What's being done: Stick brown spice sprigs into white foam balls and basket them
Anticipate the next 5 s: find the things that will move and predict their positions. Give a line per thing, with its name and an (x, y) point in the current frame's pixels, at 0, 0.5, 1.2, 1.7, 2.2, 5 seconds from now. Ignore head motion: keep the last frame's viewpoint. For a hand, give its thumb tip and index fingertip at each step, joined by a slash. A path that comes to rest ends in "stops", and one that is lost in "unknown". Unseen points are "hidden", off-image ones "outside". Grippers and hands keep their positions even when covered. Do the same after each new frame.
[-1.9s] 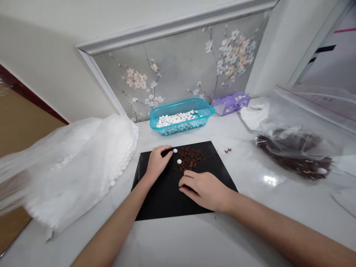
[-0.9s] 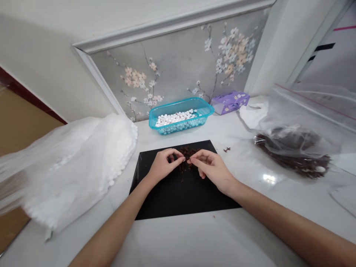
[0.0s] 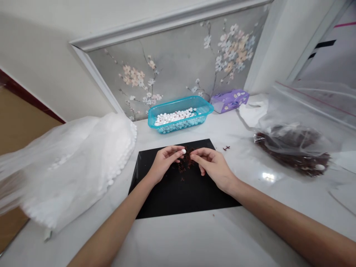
white foam ball: (184, 151) (185, 154) (186, 155) (187, 157) (186, 158) (174, 151)
left hand: (184, 152)/(184, 149) (186, 155)/(186, 152) (186, 157)/(186, 156) (187, 159)/(186, 157) (186, 159)/(186, 158) (92, 158)/(89, 158)
right hand: (191, 155)/(191, 156) (190, 155)/(191, 160) (189, 156)/(190, 161) (189, 157)/(192, 161) (188, 159)/(194, 163) (186, 173)/(185, 174)

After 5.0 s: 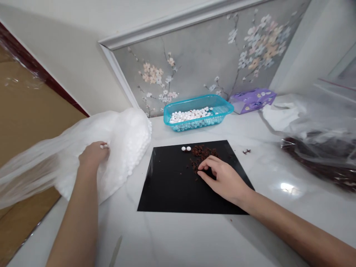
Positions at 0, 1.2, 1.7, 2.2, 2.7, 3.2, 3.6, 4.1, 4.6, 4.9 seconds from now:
white foam ball: hidden (177, 141) (189, 148) (194, 146) (203, 152) (204, 153) (203, 154) (203, 154) (203, 156) (198, 149)
brown spice sprig: hidden hidden (198, 170) (204, 159) (206, 156) (206, 156) (205, 156) (204, 157) (204, 158) hidden
left hand: (111, 148)/(109, 148) (183, 142)/(184, 149) (190, 150)/(190, 158) (194, 147)/(192, 147) (202, 152)/(202, 151) (203, 154)/(203, 154) (203, 155)/(202, 154) (203, 156)/(203, 155) (202, 158)/(203, 157) (196, 151)/(196, 151)
right hand: (201, 171)/(200, 173) (201, 172)/(197, 176) (203, 171)/(201, 175) (205, 157)/(205, 161) (209, 156)/(208, 160) (208, 156)/(208, 159) (208, 155)/(209, 159) (206, 156)/(210, 161) (205, 157)/(210, 163) (204, 160)/(211, 166)

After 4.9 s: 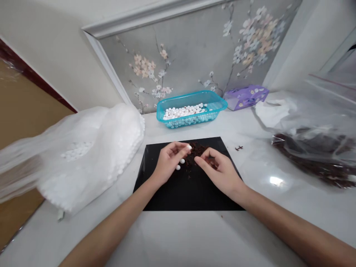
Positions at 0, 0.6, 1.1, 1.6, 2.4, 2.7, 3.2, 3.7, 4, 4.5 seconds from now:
white foam ball: (189, 148) (177, 150) stops
white foam ball: (178, 167) (178, 167) (177, 170) (201, 165) (199, 163) (198, 164) (196, 162) stops
brown spice sprig: hidden hidden (188, 168) (202, 156) (199, 159) (199, 159) (197, 158) hidden hidden hidden
left hand: (188, 149)/(188, 149) (178, 149)/(178, 147) (179, 172)/(174, 171) (201, 170)/(200, 162) (198, 165)/(199, 162) (198, 164)/(199, 162) (197, 163)/(197, 160) stops
right hand: (196, 158)/(203, 164) (192, 174)/(190, 178) (193, 168)/(191, 171) (207, 157)/(204, 157) (204, 160)/(201, 162) (205, 162)/(200, 161) (198, 167)/(199, 159) (198, 165)/(198, 160) (198, 164)/(197, 162) (197, 167)/(197, 162)

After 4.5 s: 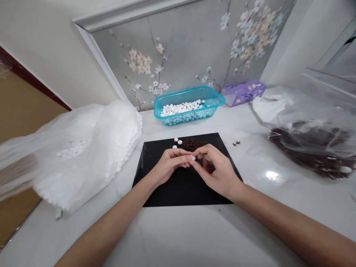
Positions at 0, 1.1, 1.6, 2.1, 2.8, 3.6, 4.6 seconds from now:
white foam ball: (193, 158) (177, 153) stops
handful of white foam balls: hidden hidden hidden (71, 148) (100, 123) (163, 145) (158, 152)
left hand: (193, 158)/(194, 156) (84, 129)/(88, 130) (83, 153)/(85, 147) (78, 148)/(76, 146) (102, 125)/(102, 124) (169, 147)/(169, 135) (140, 131)/(148, 136)
right hand: (194, 163)/(194, 158) (190, 169)/(187, 169) (190, 168)/(188, 169) (190, 169)/(188, 170) (190, 168)/(188, 169) (190, 169)/(188, 169) (191, 164)/(191, 169)

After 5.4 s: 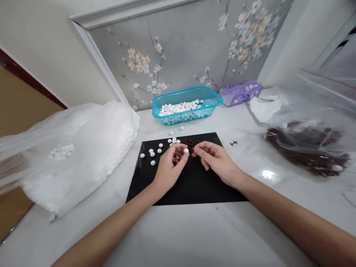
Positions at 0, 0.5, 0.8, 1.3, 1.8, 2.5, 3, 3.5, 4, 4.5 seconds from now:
brown spice sprig: (193, 148) (193, 149) (192, 151) (193, 150) (193, 151) (193, 151) (210, 140) (224, 130) stops
left hand: (188, 154)/(188, 149) (189, 155)/(189, 150) (190, 155)/(190, 150) (190, 156)/(189, 151) (192, 157)/(193, 152) (192, 157)/(194, 153) (191, 156)/(193, 153) (185, 151)/(186, 145) (186, 152)/(187, 146) (191, 156)/(190, 150)
right hand: (195, 148)/(195, 152) (195, 147)/(196, 155) (193, 149)/(193, 154) (194, 148)/(194, 153) (194, 149)/(195, 153) (194, 153)/(193, 150) (210, 139)/(210, 141) (203, 154)/(200, 154) (202, 151)/(200, 154) (196, 150)/(199, 156)

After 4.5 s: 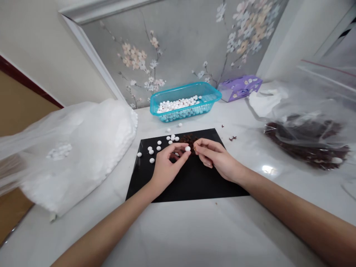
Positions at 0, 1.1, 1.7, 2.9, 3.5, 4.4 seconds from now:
white foam ball: (187, 148) (189, 152) (189, 154) (177, 156) hidden hidden
white foam ball: (152, 160) (152, 160) (152, 160) (166, 157) (177, 156) (180, 160)
brown spice sprig: hidden hidden hidden (193, 151) (186, 155) (184, 160)
left hand: (189, 153)/(189, 147) (191, 157)/(191, 152) (191, 158)/(191, 154) (168, 159)/(169, 152) (179, 162)/(179, 155) (182, 165)/(182, 159)
right hand: (194, 146)/(198, 152) (193, 148)/(196, 155) (191, 150)/(198, 155) (197, 153)/(194, 154) (188, 156)/(187, 153) (186, 160)/(202, 157)

